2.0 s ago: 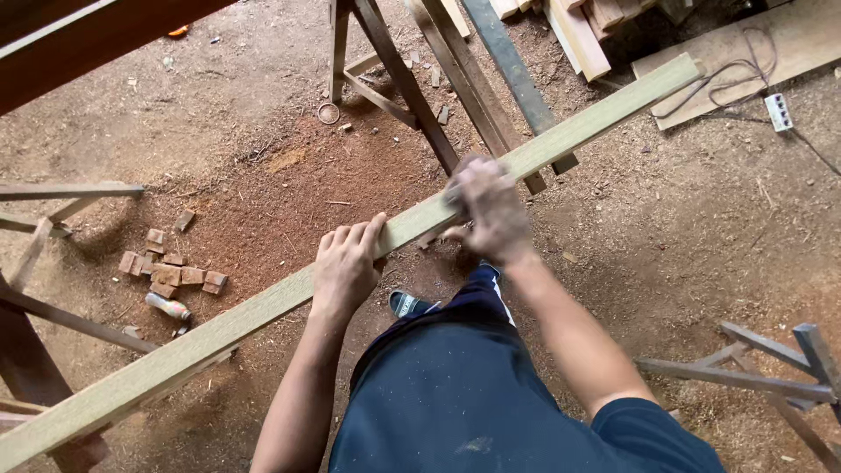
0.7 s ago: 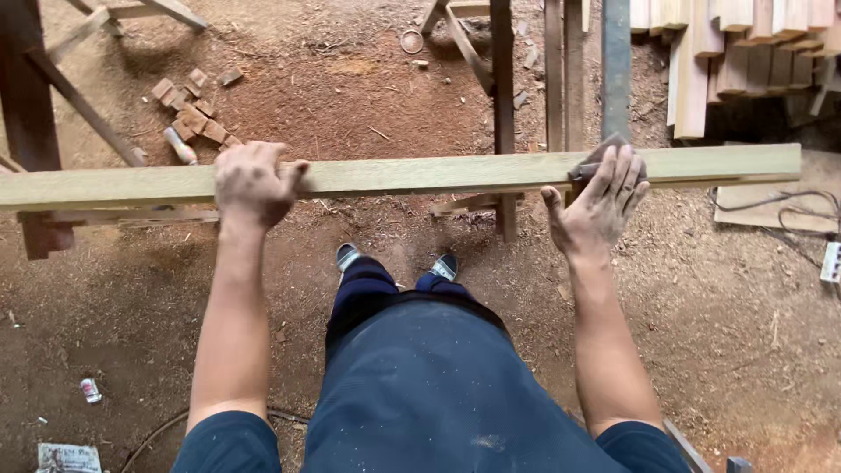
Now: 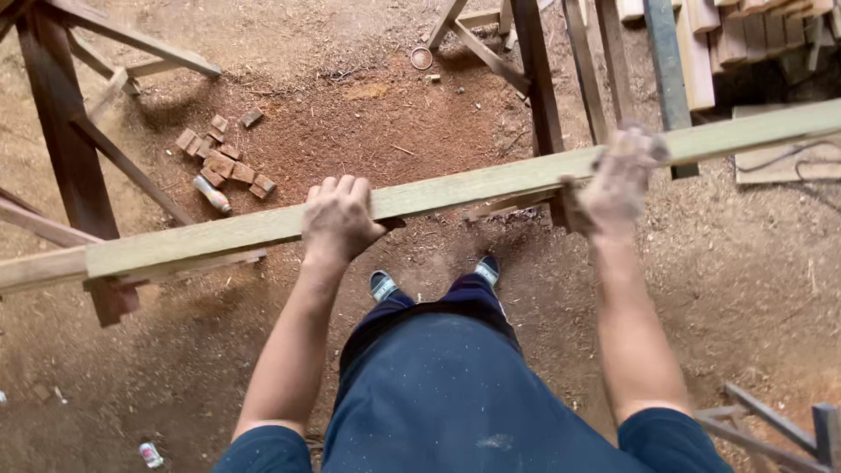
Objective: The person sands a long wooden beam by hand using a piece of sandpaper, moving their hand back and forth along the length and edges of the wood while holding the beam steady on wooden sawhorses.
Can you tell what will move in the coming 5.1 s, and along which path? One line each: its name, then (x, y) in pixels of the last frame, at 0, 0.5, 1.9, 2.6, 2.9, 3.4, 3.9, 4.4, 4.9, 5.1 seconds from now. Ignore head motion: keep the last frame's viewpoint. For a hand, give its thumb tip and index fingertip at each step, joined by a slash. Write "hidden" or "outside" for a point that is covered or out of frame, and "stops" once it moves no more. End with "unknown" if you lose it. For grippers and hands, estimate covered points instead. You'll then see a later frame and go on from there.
long pale notched wooden beam: (480, 185) (441, 196) (482, 186) (472, 201) (469, 196) (465, 210) (426, 213) (418, 221) (410, 223) (407, 222)
dark folded piece of sandpaper: (631, 148) (484, 173) (506, 158) (584, 171) (533, 176) (483, 213) (554, 196) (609, 187) (701, 152) (636, 169)
left hand: (380, 205)/(359, 201) (388, 229)/(351, 197) (408, 235)/(389, 173) (395, 254)/(378, 192) (396, 254)/(374, 192) (482, 259)/(487, 152) (555, 245)/(551, 156) (587, 226)/(569, 149) (593, 221)/(582, 153) (590, 221)/(583, 159)
right hand: (561, 177)/(622, 126) (448, 199)/(473, 157) (482, 150)/(511, 161) (580, 166)/(580, 146) (526, 182)/(540, 186) (478, 231)/(478, 194) (580, 201)/(583, 172) (613, 201)/(606, 167) (678, 154)/(694, 123) (627, 189)/(632, 158)

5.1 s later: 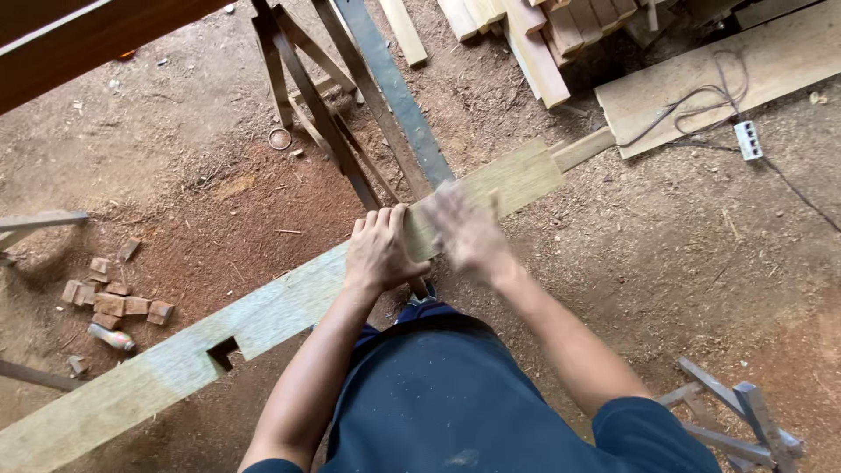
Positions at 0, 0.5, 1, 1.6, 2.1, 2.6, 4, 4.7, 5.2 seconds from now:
long pale notched wooden beam: (218, 342) (225, 342) (226, 341) (231, 332) (231, 332) (221, 344) (220, 343) (218, 339) (248, 322)
dark folded piece of sandpaper: (443, 206) (490, 197) (504, 164) (504, 152) (523, 138) (467, 170) (546, 162) (529, 155) (479, 167)
left hand: (428, 264)/(400, 206) (432, 266)/(400, 207) (432, 264)/(401, 206) (435, 261)/(403, 200) (434, 261)/(402, 199) (429, 267)/(398, 203) (426, 269)/(394, 207) (428, 264)/(397, 200) (400, 276)/(331, 206)
right hand: (441, 229)/(436, 197) (477, 215)/(479, 198) (503, 172)/(501, 179) (507, 140)/(500, 148) (516, 126)/(509, 127) (519, 128)/(514, 132) (513, 180)/(501, 183) (519, 168)/(515, 154) (472, 179)/(464, 185)

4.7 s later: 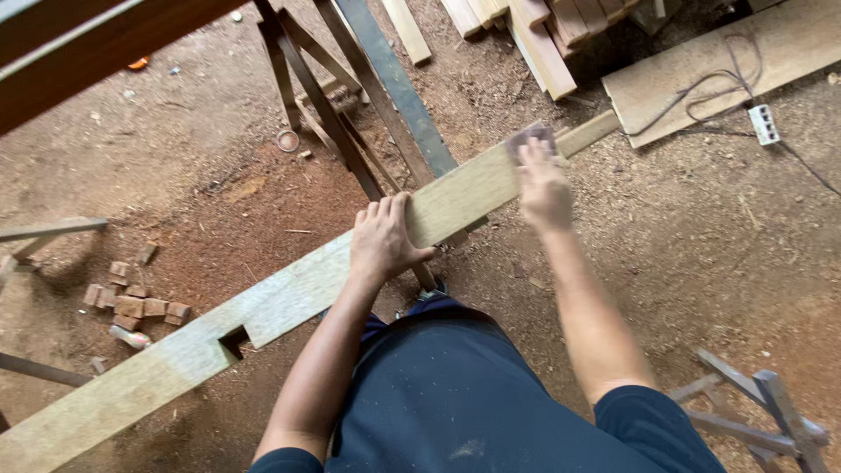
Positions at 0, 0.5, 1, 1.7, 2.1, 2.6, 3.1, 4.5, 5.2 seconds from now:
long pale notched wooden beam: (229, 331) (258, 314) (263, 308) (256, 310) (255, 317) (267, 312) (254, 312) (246, 307) (258, 303)
dark folded piece of sandpaper: (531, 145) (482, 158) (431, 179) (402, 228) (383, 248) (370, 243) (360, 240) (351, 227) (439, 178)
left hand: (433, 255)/(401, 193) (406, 267)/(337, 199) (393, 278)/(333, 219) (380, 277)/(322, 233) (379, 285)/(322, 240) (384, 280)/(334, 233) (384, 300)/(316, 219) (250, 277)/(257, 217) (275, 268)/(279, 216)
right hand: (521, 157)/(517, 144) (474, 170)/(467, 176) (431, 199)/(426, 180) (416, 236)/(398, 228) (399, 275)/(386, 250) (362, 301)/(369, 237) (366, 291)/(359, 243) (349, 292)/(353, 228) (401, 228)/(431, 176)

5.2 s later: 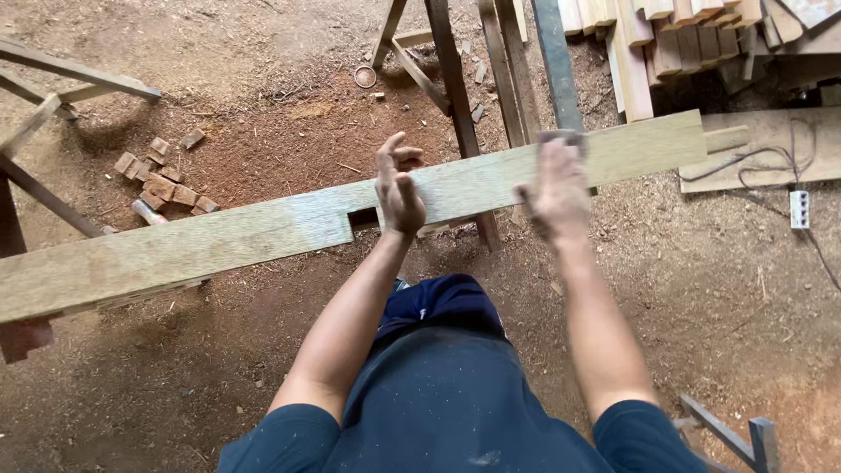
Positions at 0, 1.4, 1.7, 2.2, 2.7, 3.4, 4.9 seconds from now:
long pale notched wooden beam: (361, 209) (410, 192) (415, 189) (416, 183) (414, 185) (408, 184) (439, 192)
dark folded piece of sandpaper: (561, 148) (528, 167) (424, 193) (458, 174) (493, 165) (436, 183) (428, 193)
left hand: (402, 177)/(401, 135) (571, 189)/(546, 148) (450, 189)/(422, 163) (471, 181)/(459, 152) (508, 174)/(502, 137) (462, 179)/(445, 149) (414, 198)/(403, 186)
right hand: (509, 184)/(546, 147) (572, 123)/(569, 129) (569, 128)/(568, 128) (576, 129)/(572, 126) (576, 123)/(571, 124) (578, 121)/(574, 119) (560, 159)/(562, 107)

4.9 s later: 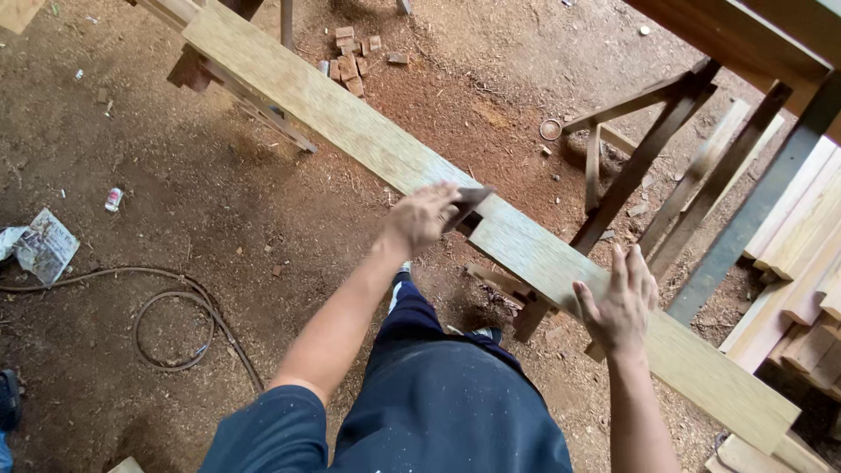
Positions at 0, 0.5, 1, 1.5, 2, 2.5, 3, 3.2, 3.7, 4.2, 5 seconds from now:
long pale notched wooden beam: (473, 214) (467, 213) (450, 212) (459, 208) (463, 218) (456, 216) (464, 221) (468, 222) (446, 218) (430, 205) (430, 208)
dark folded piece of sandpaper: (464, 205) (408, 149) (406, 172) (376, 155) (376, 150) (361, 135) (327, 121) (202, 50) (206, 45) (153, 8) (185, 15)
left hand: (449, 197)/(453, 183) (396, 169)/(413, 156) (391, 196)/(400, 194) (372, 174)/(387, 167) (375, 161)/(386, 159) (364, 146)/(349, 150) (328, 129)/(339, 149) (220, 59)/(250, 77) (225, 63)/(239, 70) (159, 15)/(173, 17) (205, 38)/(209, 24)
right hand: (580, 281)/(621, 247) (519, 244)/(547, 224) (463, 181)/(477, 176) (463, 177)/(471, 185) (472, 183)/(476, 188) (465, 190)/(474, 205) (482, 191)/(491, 209) (480, 193)/(489, 201) (358, 156)/(394, 122) (323, 138)/(366, 110) (346, 135)/(370, 121)

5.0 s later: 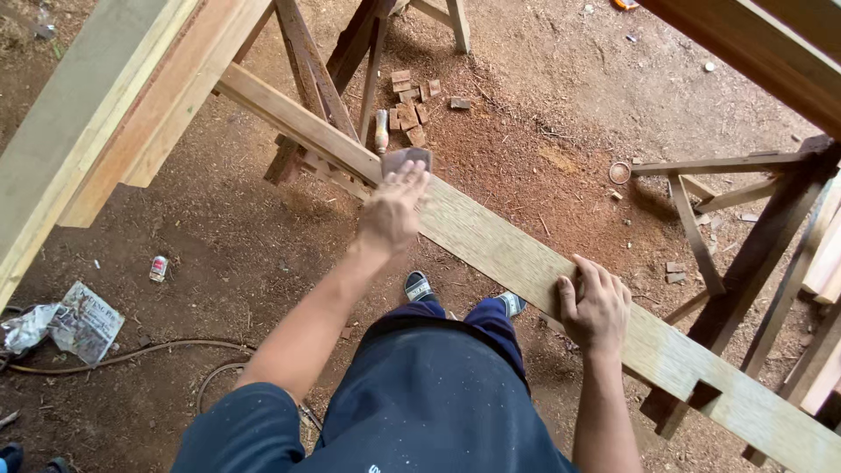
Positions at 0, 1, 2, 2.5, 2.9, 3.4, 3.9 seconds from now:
long pale notched wooden beam: (711, 384) (701, 387) (705, 397) (716, 380) (741, 388) (723, 383) (730, 398)
dark folded piece of sandpaper: (406, 166) (398, 191) (406, 169) (481, 249) (488, 227) (621, 319) (581, 283)
left hand: (431, 191)/(425, 170) (395, 215)/(403, 202) (421, 197)/(424, 178) (493, 288)/(501, 263) (450, 184)/(445, 153) (469, 192)/(457, 181) (466, 185)/(462, 187)
right hand: (565, 276)/(581, 256) (464, 272)/(496, 207) (475, 250)/(503, 206) (518, 273)/(565, 210) (442, 235)/(482, 194) (639, 283)/(694, 284) (559, 270)/(605, 256)

